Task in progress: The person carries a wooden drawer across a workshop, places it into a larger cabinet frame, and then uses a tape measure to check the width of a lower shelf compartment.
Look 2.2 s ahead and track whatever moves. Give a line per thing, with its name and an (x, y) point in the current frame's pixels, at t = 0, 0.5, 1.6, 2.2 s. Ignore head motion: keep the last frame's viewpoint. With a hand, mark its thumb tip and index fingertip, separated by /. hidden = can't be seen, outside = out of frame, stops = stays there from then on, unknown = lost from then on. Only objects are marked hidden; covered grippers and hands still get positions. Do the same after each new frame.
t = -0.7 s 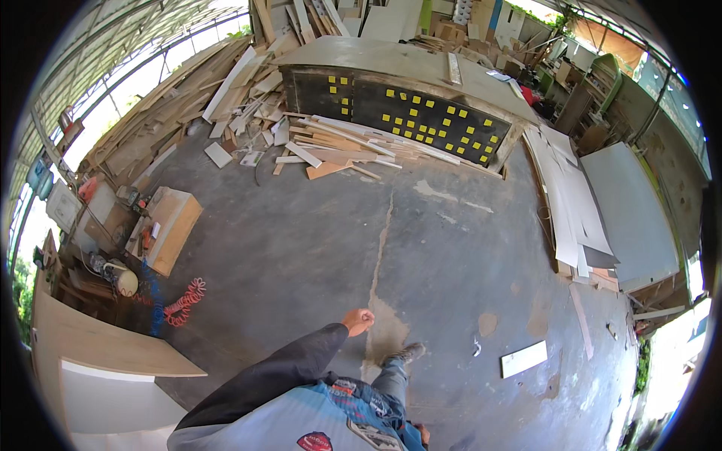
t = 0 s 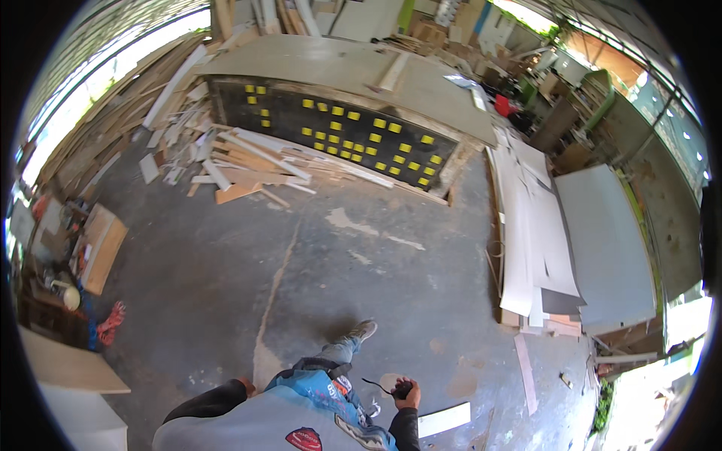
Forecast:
black tape measure: (402, 389) (451, 379) (524, 246) (528, 203)
left hand: (254, 390)/(251, 388) (417, 236)/(415, 236) (469, 197)/(466, 197) (476, 165)/(475, 167)
right hand: (412, 380)/(406, 379) (457, 371)/(455, 373) (522, 239)/(519, 241) (524, 200)/(525, 205)

